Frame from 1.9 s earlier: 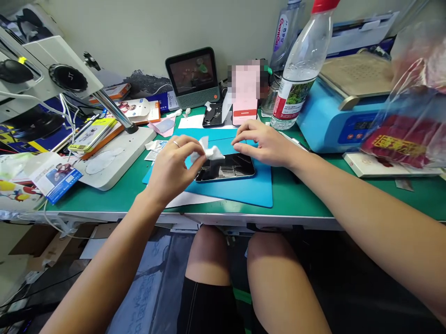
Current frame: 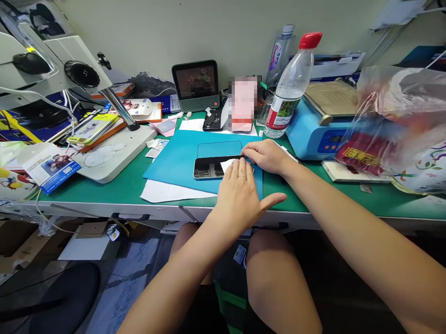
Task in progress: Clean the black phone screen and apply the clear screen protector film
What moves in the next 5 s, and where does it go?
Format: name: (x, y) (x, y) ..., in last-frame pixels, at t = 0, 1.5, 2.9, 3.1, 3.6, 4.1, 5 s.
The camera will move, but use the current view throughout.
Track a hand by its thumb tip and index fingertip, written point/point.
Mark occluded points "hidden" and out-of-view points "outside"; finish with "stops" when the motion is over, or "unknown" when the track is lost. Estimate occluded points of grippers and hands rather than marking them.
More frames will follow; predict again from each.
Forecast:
white cleaning wipe: (229, 166) (202, 163) (205, 157) (200, 160) (223, 174) (236, 184) (241, 177)
left hand: (286, 196)/(250, 162) (229, 179)/(217, 160) (212, 174)/(217, 156) (210, 183)/(215, 157) (237, 203)/(245, 173) (255, 205)/(254, 186) (246, 211)/(252, 169)
right hand: (245, 151)/(243, 160) (240, 182)/(249, 167) (242, 175)/(246, 164) (249, 145)/(245, 163) (251, 141)/(241, 163) stops

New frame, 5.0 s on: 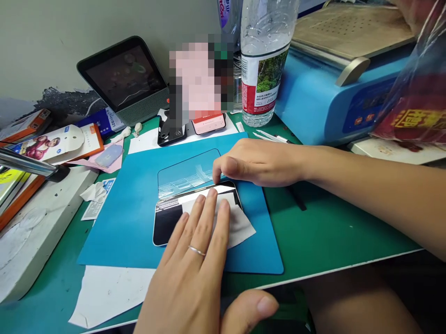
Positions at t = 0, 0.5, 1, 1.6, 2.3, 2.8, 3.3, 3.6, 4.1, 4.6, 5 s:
white cleaning wipe: (226, 219) (211, 209) (168, 218) (178, 225) (214, 221) (197, 225) (221, 208) (196, 212) (165, 218) (192, 218) (224, 219)
left hand: (255, 283)/(240, 205) (252, 243)/(221, 192) (183, 237)/(168, 195) (228, 263)/(203, 213) (303, 283)/(235, 211) (263, 274)/(217, 214) (306, 260)/(239, 198) (238, 239)/(202, 194) (184, 239)/(173, 198) (211, 241)/(212, 211) (223, 237)/(240, 212)
right hand: (215, 171)/(220, 191) (209, 199)/(220, 188) (206, 184)/(222, 186) (204, 177)/(221, 189) (204, 179)/(222, 190) (204, 180)/(220, 191) (206, 175)/(213, 187) (209, 196)/(211, 185) (238, 225)/(211, 185) (241, 223)/(209, 186) (239, 224)/(207, 187)

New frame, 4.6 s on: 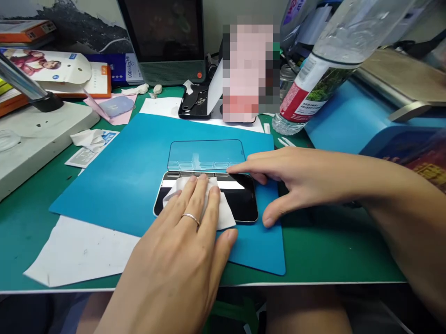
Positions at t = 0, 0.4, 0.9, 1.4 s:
white cleaning wipe: (206, 199) (241, 210) (261, 215) (229, 203)
left hand: (227, 227)/(224, 199) (240, 227)/(257, 208) (253, 214)/(261, 224) (227, 233)/(247, 200)
right hand: (257, 218)/(225, 174) (257, 219)/(224, 174) (286, 202)/(227, 176) (294, 193)/(230, 177)

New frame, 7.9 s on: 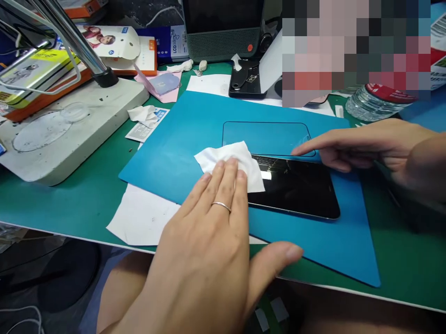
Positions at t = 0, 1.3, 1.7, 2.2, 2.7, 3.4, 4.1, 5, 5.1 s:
white cleaning wipe: (231, 163) (281, 191) (230, 171) (299, 157) (369, 189) (243, 189) (261, 153) (312, 196) (295, 195)
left hand: (307, 247)/(247, 172) outside/(278, 202) (272, 257)/(237, 179) (404, 241)/(288, 158) outside/(354, 196) (279, 308)/(252, 204) (348, 225)/(269, 158) outside/(318, 209) outside/(301, 209)

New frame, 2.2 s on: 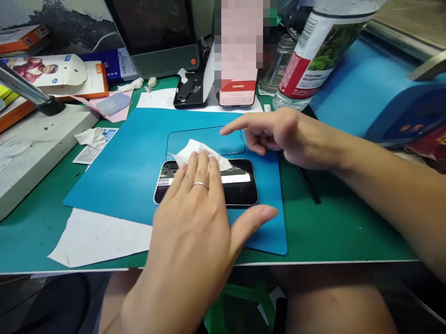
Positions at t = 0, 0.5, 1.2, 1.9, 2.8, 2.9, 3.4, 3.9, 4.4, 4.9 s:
white cleaning wipe: (199, 155) (252, 171) (179, 189) (181, 156) (222, 184) (211, 187) (163, 167) (227, 159) (227, 187) (166, 167)
left hand: (276, 208)/(215, 155) (362, 271)/(266, 178) (206, 286)/(184, 201) (240, 204)/(201, 158) (300, 297)/(239, 195) (271, 293)/(225, 197) (208, 224)/(180, 170) (327, 228)/(246, 158) (246, 230)/(247, 198) (160, 191)/(170, 171)
right hand: (285, 109)/(221, 138) (280, 103)/(225, 139) (259, 129)/(224, 137) (234, 131)/(229, 122) (238, 164)/(239, 158) (238, 169)/(238, 160) (253, 198)/(232, 163) (255, 191)/(228, 149) (239, 170)/(218, 132) (237, 149)/(224, 113)

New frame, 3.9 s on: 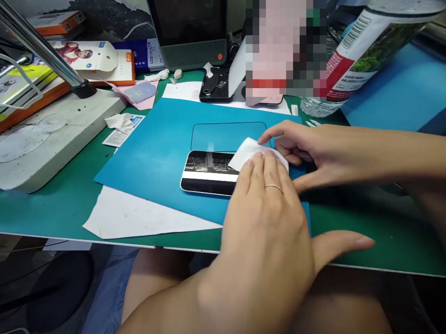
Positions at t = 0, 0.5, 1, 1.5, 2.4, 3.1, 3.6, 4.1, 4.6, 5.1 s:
white cleaning wipe: (254, 156) (256, 183) (194, 158) (159, 144) (157, 147) (157, 147) (157, 147) (172, 147) (188, 148) (204, 148)
clear screen protector with black border: (229, 136) (229, 136) (229, 136) (229, 136) (240, 135) (249, 134) (256, 138) (262, 127) (237, 130) (249, 146)
left hand: (361, 234)/(274, 157) (278, 226)/(276, 196) (192, 180)/(197, 162) (174, 163)/(162, 147) (230, 149)/(195, 118) (203, 135)/(209, 122) (209, 137)/(223, 145) (197, 131)/(218, 123) (178, 118)/(194, 107) (184, 155)/(199, 140)
right hand: (280, 190)/(254, 147) (272, 167)/(247, 129) (265, 147)/(253, 111) (263, 143)/(251, 110) (264, 140)/(247, 99) (270, 111)/(258, 107) (290, 82)/(274, 98) (373, 24)/(284, 120) (376, 110)/(272, 132) (290, 156)/(270, 112)

